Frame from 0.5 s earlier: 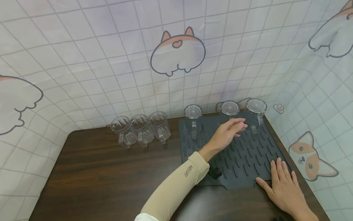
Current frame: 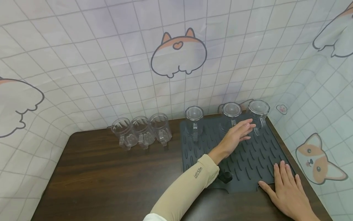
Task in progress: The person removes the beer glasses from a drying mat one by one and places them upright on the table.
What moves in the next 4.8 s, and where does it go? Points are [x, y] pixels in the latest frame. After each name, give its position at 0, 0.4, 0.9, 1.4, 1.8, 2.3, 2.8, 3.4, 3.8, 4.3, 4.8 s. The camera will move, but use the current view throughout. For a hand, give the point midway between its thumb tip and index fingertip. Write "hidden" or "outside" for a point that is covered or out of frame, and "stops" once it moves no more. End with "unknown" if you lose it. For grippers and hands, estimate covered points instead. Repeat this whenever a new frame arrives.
clear beer mug with handle: [256, 116] [256, 116] [256, 116] [256, 116] [257, 116] [259, 120] [259, 122] [266, 125] [270, 129] [270, 134] [270, 141]
left hand: [247, 122] [251, 122] [255, 122] [260, 123] [259, 126] [259, 130] [256, 133] [259, 136] [260, 139] [259, 145] [257, 151]

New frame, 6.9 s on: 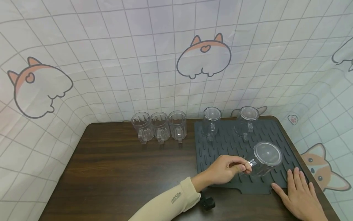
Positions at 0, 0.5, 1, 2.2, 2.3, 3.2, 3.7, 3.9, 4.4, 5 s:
clear beer mug with handle: [264, 160] [252, 159] [246, 159] [222, 159] [222, 158] [218, 153] [214, 149] [212, 149] [211, 150] [210, 153]
left hand: [245, 166] [234, 166] [227, 166] [206, 167] [205, 166] [202, 164] [202, 162] [201, 162] [203, 165] [206, 170]
right hand: [277, 173] [278, 174] [278, 173] [278, 171] [277, 170] [273, 154] [265, 152] [261, 151] [251, 151] [237, 151]

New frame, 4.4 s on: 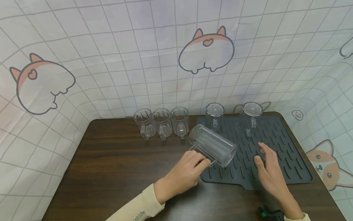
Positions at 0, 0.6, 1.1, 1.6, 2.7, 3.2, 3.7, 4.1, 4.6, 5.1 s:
clear beer mug with handle: [213, 145] [213, 148] [211, 151] [208, 150] [207, 149] [207, 150] [209, 150] [210, 148] [209, 146] [206, 146]
left hand: [205, 161] [208, 166] [208, 169] [206, 166] [205, 167] [206, 168] [199, 163] [186, 155] [181, 151] [185, 155]
right hand: [254, 147] [240, 147] [229, 147] [225, 148] [220, 149] [219, 149] [221, 147] [224, 146] [223, 144] [220, 144]

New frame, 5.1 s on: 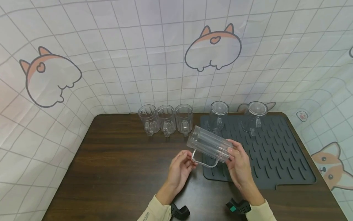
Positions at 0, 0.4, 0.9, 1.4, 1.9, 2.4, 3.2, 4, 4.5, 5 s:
clear beer mug with handle: [210, 144] [209, 144] [206, 146] [206, 146] [205, 147] [205, 147] [195, 143] [182, 141] [173, 144] [164, 144]
left hand: [188, 152] [188, 154] [190, 155] [189, 155] [188, 154] [187, 154] [178, 151] [170, 149] [165, 151] [159, 153]
right hand: [224, 142] [223, 143] [220, 144] [219, 145] [219, 145] [218, 145] [227, 143] [252, 145] [264, 147] [269, 153]

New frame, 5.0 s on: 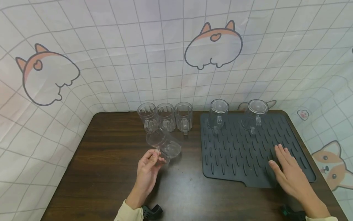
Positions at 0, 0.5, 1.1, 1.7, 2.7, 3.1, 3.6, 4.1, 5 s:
clear beer mug with handle: [164, 143] [154, 143] [146, 141] [143, 140] stops
left hand: [159, 151] [151, 152] [145, 150] [143, 148] [142, 148] [142, 148] [138, 147] [130, 143] [148, 135]
right hand: [269, 151] [272, 159] [274, 163] [275, 165] unknown

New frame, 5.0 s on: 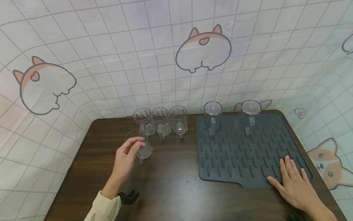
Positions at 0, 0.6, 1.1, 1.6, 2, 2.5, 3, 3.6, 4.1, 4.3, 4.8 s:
clear beer mug with handle: [248, 117] [248, 117] [248, 117] [248, 117] [248, 117] [248, 117] [248, 117] [248, 117] [249, 117] [250, 116] [256, 119]
left hand: [143, 139] [171, 138] [188, 136] [202, 137] [213, 137] [235, 135] [244, 126] [251, 128] [250, 128] [249, 128] [252, 132]

